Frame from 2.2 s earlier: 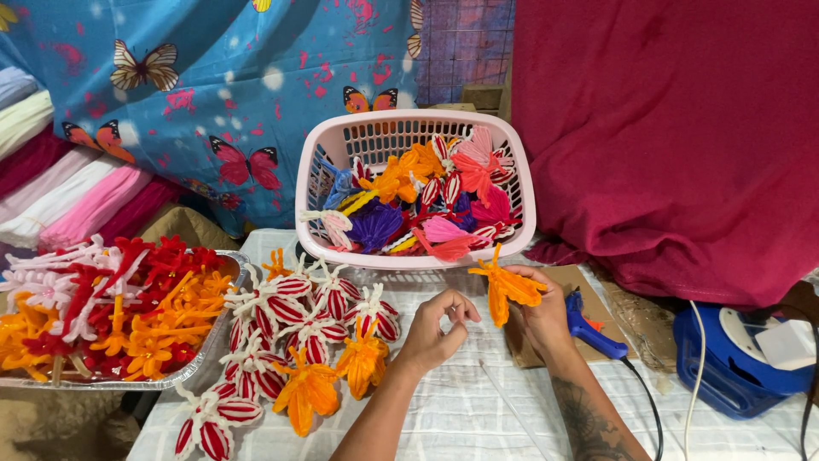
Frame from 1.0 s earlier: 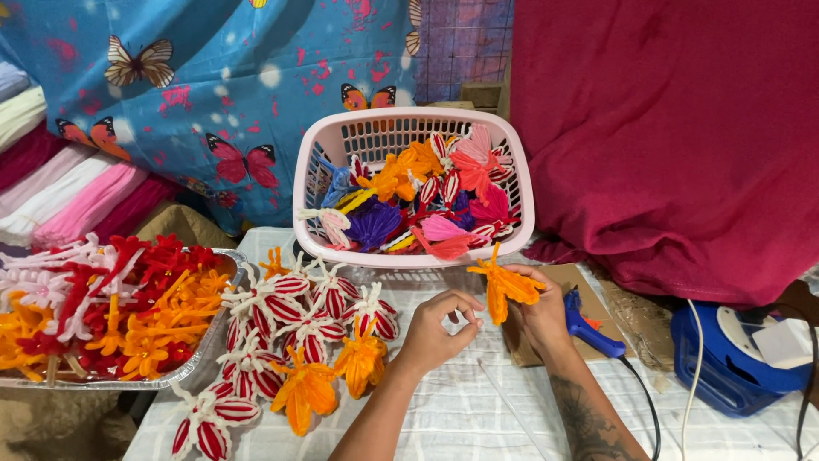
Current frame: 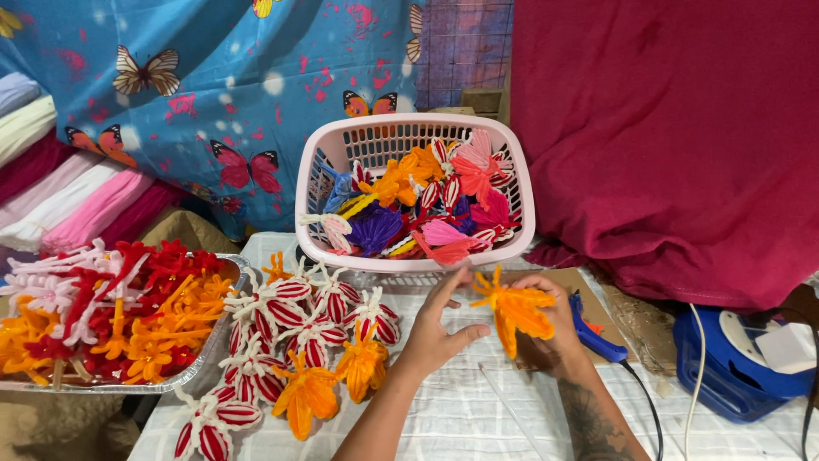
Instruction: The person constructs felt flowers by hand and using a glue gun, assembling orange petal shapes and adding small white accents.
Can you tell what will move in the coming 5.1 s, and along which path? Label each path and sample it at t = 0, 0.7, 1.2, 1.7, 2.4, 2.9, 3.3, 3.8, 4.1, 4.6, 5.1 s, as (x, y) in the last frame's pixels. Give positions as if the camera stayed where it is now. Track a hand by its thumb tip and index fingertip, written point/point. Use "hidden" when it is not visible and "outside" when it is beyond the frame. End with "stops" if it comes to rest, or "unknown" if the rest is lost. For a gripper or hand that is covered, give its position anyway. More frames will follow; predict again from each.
orange pipe-cleaner flower: (514, 309) (495, 313) (489, 300) (489, 304) (485, 301) (489, 309) (486, 310) (487, 306) (485, 308) (487, 304) (489, 299)
left hand: (492, 330)/(464, 265) (485, 324)/(479, 305) (471, 316)/(473, 300) (469, 313)/(475, 296) (467, 310)/(470, 303) (476, 309)/(473, 303) (472, 313)/(473, 301) (466, 317)/(472, 312) (464, 318)/(472, 314) (466, 316)/(468, 314) (464, 310)/(474, 318)
right hand: (514, 301)/(516, 285) (504, 307)/(504, 259) (506, 294)/(506, 258) (478, 320)/(479, 294) (476, 314)/(476, 298) (476, 322)/(477, 304) (476, 319)/(480, 305) (479, 319)/(478, 310) (476, 319)/(475, 311) (486, 316)/(483, 288) (483, 323)/(485, 312)

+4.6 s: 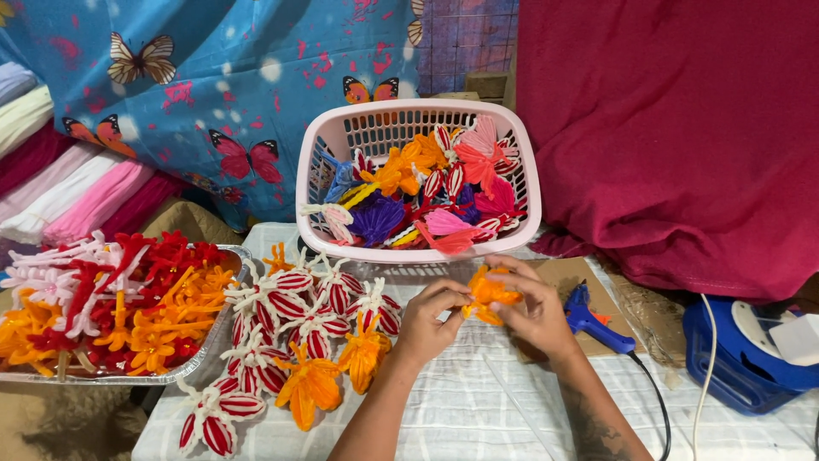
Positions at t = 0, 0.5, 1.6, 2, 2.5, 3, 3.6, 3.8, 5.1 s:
right hand: (488, 305)/(485, 278) (486, 313)/(487, 301) (482, 309)/(487, 307) (483, 314)/(487, 311) (486, 311)/(487, 299) (493, 310)/(493, 298) (504, 302)/(506, 294) (530, 279)/(526, 279) (568, 256)/(561, 276)

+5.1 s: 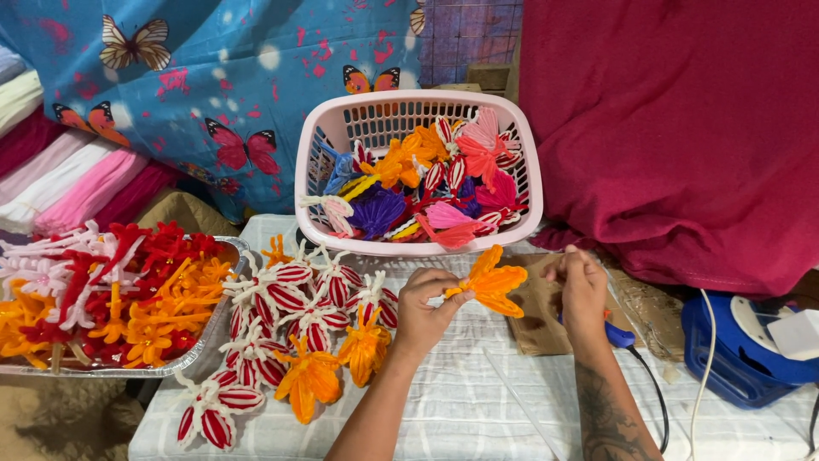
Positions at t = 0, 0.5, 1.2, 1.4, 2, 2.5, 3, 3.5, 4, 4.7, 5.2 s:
orange pipe-cleaner flower: (490, 282) (493, 281) (499, 282) (499, 280) (493, 281) (444, 296) (430, 282) (485, 309) (305, 287) (337, 272) (344, 280)
left hand: (472, 290)/(467, 283) (469, 295)/(476, 289) (473, 298)/(481, 300) (472, 299)/(482, 299) (461, 294)/(475, 290) (429, 289)/(437, 282) (419, 275)/(436, 260) (460, 291)/(459, 274) (276, 268)/(263, 253) (335, 251)/(333, 230) (356, 246)/(330, 231)
right hand: (570, 249)/(563, 269) (518, 275)/(521, 265) (484, 302)/(483, 302) (484, 300)/(489, 297) (517, 274)/(516, 275) (569, 251)/(558, 259) (543, 252)/(546, 246) (540, 255)/(544, 247) (543, 252)/(539, 252) (539, 251)/(535, 252) (537, 256)/(540, 250)

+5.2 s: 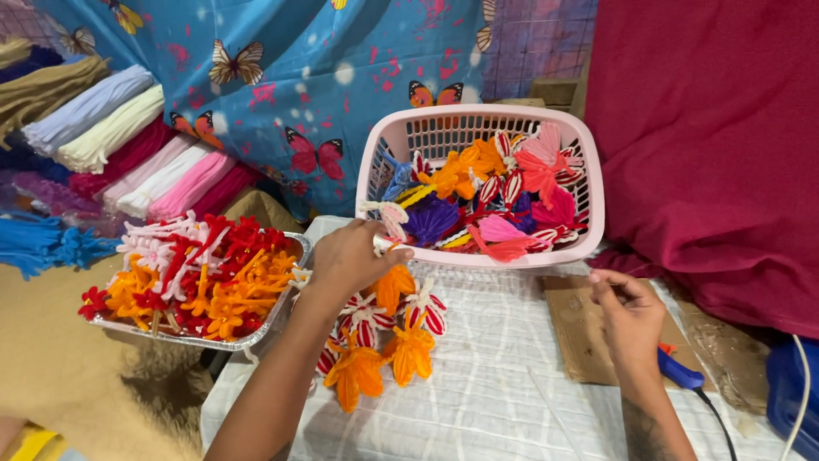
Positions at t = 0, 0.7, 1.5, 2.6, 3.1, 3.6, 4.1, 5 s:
orange pipe-cleaner flower: (466, 168) (463, 163) (564, 252) (544, 292) (542, 283) (540, 288) (540, 292) (530, 286)
left hand: (407, 250)/(384, 234) (438, 159)/(433, 171) (530, 259)/(502, 222) (547, 305)/(547, 298) (540, 293)/(544, 292) (532, 300)/(531, 295) (532, 304)/(528, 293) (535, 302)/(523, 284)
right hand: (593, 278)/(597, 271) (577, 282)/(575, 280) (568, 299)/(566, 285) (562, 293)/(567, 280) (634, 277)/(611, 294) (575, 286)/(578, 276) (627, 277)/(616, 276) (661, 306)/(651, 299)

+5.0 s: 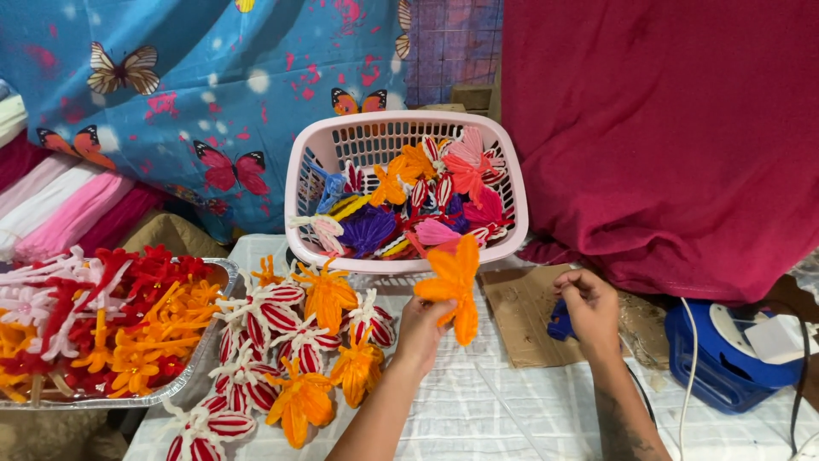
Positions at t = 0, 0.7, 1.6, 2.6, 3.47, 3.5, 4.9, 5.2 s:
orange pipe-cleaner flower: (453, 284) (471, 304) (466, 299) (463, 301) (474, 318) (474, 319) (466, 301) (467, 298)
blue hot glue gun: (567, 320) (567, 320) (567, 320) (567, 320) (567, 320) (567, 320) (567, 320) (600, 310)
left hand: (458, 299)/(447, 283) (464, 303)/(455, 283) (469, 309)/(459, 286) (461, 298)/(457, 289) (477, 309)/(472, 308) (477, 308)/(472, 307) (463, 299)/(449, 290) (456, 292)/(444, 282)
right hand: (565, 288)/(556, 282) (564, 301)/(564, 290) (559, 307)/(561, 303) (548, 269)/(560, 248) (477, 315)/(473, 313) (478, 315)/(473, 310) (578, 282)/(576, 273) (564, 325)/(587, 301)

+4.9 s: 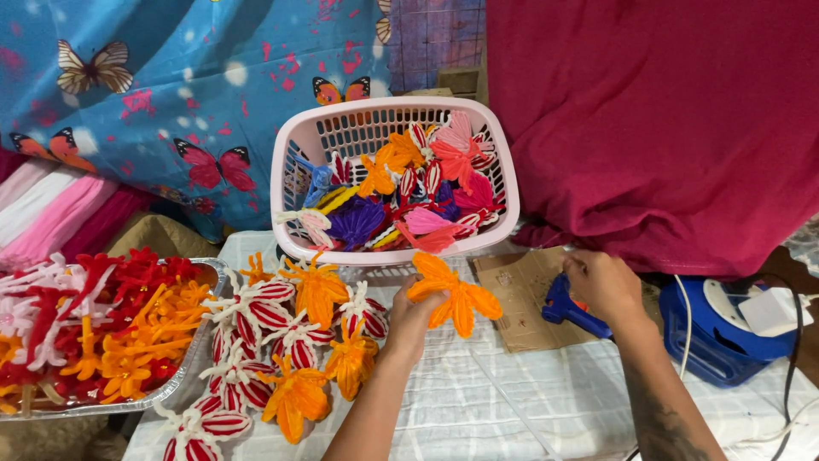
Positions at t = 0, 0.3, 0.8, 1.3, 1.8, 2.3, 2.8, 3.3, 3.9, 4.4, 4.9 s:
blue hot glue gun: (568, 307) (573, 305) (574, 295) (566, 265) (520, 279) (497, 292) (495, 290) (498, 287) stops
right hand: (568, 267)/(566, 258) (555, 311)/(578, 285) (581, 316)/(589, 286) (561, 270)/(560, 281) (528, 281)/(513, 294) (512, 280)/(499, 257) (506, 283)/(495, 278) (512, 282)/(503, 289) (510, 281)/(506, 292) stops

